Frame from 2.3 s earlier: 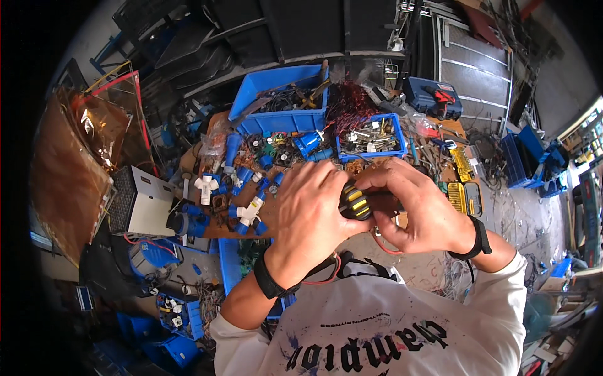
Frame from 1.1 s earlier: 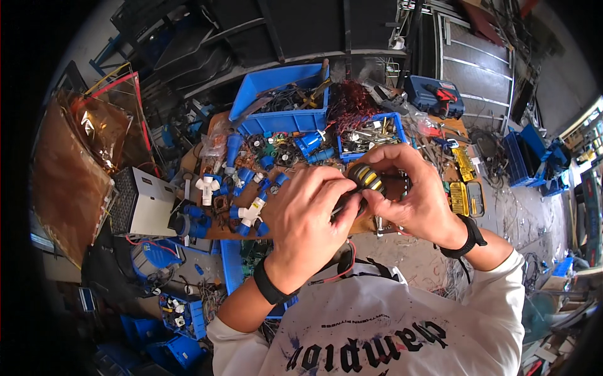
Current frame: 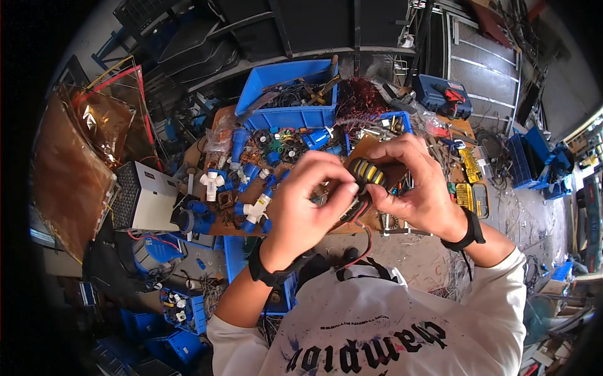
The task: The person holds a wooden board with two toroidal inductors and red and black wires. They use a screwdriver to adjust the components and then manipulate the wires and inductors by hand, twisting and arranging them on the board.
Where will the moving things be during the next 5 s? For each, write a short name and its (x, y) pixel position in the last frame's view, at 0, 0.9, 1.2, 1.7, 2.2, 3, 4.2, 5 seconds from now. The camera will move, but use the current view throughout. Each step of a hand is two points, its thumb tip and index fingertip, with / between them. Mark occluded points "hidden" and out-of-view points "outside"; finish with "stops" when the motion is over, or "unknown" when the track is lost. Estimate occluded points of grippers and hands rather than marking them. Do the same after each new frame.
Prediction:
board with two toroidal inductors and wires: (363, 183) (257, 149) (253, 150) (246, 154) (243, 151) (263, 162) (245, 182) (240, 182)
left hand: (353, 190)/(343, 173) (249, 144)/(256, 130) (245, 151)/(247, 128) (233, 159)/(235, 137) (229, 154)/(218, 132) (211, 167)/(213, 139) (216, 177)/(211, 171) (224, 180)/(214, 175)
right hand: (371, 190)/(375, 158) (265, 172)/(277, 152) (254, 172)/(265, 163) (243, 172)/(253, 165) (240, 169)/(250, 163) (274, 165)/(278, 161) (265, 187)/(266, 181) (255, 191)/(250, 181)

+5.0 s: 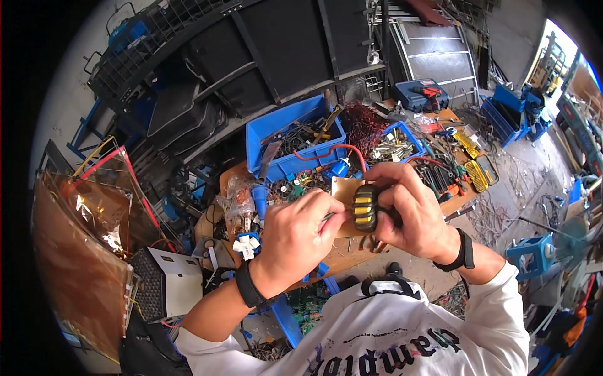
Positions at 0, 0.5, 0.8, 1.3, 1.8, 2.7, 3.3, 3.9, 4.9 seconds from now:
board with two toroidal inductors and wires: (367, 209) (370, 212) (363, 223) (359, 232) (354, 230) (351, 220) stops
left hand: (344, 214)/(336, 212) (363, 234)/(352, 184) (368, 252)/(362, 190) (370, 260)/(359, 205) (365, 248)/(354, 204) (359, 240)/(346, 199) (355, 237)/(342, 194) (359, 231)/(344, 194) (354, 236)/(343, 197)
right hand: (378, 213)/(385, 201) (383, 214)/(387, 202) (377, 222)/(380, 210) (377, 227)/(380, 219) (360, 231)/(371, 212) (365, 208)/(368, 207) (372, 185)/(373, 189) (364, 215)/(364, 197) (388, 184)/(395, 172)

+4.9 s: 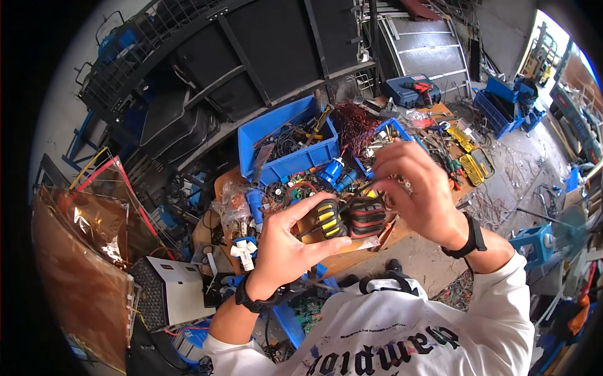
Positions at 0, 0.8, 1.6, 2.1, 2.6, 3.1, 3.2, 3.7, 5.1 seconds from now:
board with two toroidal inductors and wires: (343, 220) (343, 225) (338, 223) (339, 228) (344, 228) (319, 227) (318, 230) (340, 241) (419, 208)
left hand: (346, 241)/(334, 201) (349, 243)/(335, 205) (342, 243)/(331, 207) (347, 247)/(333, 209) (347, 248)/(335, 209) (321, 247)/(305, 206) (321, 250)/(304, 209) (335, 261)/(323, 226) (428, 228)/(424, 198)
right hand: (379, 186)/(385, 174) (369, 216)/(357, 203) (383, 196)/(368, 181) (363, 221)/(362, 211) (376, 204)/(378, 198) (437, 144)/(431, 136) (437, 146)/(426, 133) (393, 143)/(384, 128) (427, 226)/(421, 189)

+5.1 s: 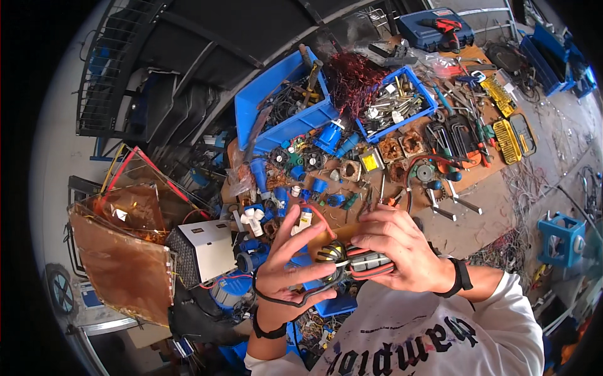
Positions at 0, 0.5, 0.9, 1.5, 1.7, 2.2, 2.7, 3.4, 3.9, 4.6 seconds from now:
board with two toroidal inductors and wires: (351, 258) (367, 265) (389, 227) (382, 237) (383, 235) (380, 234) (381, 233) (377, 252) (384, 247) (379, 246)
left hand: (341, 295)/(336, 267) (287, 240)/(295, 233) (275, 241)/(287, 237) (272, 255)/(289, 240) (290, 271)/(308, 264) (328, 250)/(323, 239) (341, 239)/(338, 233) (359, 254)/(360, 238) (348, 220)/(345, 216) (350, 214)/(346, 213)
right hand: (365, 274)/(353, 242) (379, 279)/(371, 251) (387, 258)/(405, 202) (382, 263)/(396, 210) (384, 260)/(397, 212) (383, 259)/(390, 215) (386, 257)/(391, 214) (383, 265)/(376, 231) (391, 268)/(391, 226) (391, 264)/(385, 224)

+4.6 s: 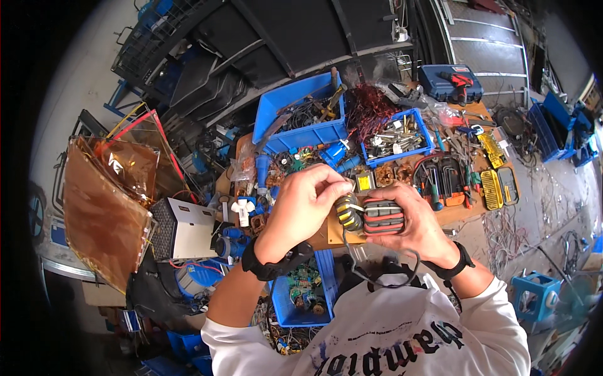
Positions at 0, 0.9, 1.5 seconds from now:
left hand: (349, 182)/(345, 184) (288, 209)/(293, 207) (345, 208)/(345, 195)
right hand: (372, 238)/(373, 199) (381, 238)/(376, 204) (373, 243)/(364, 209)

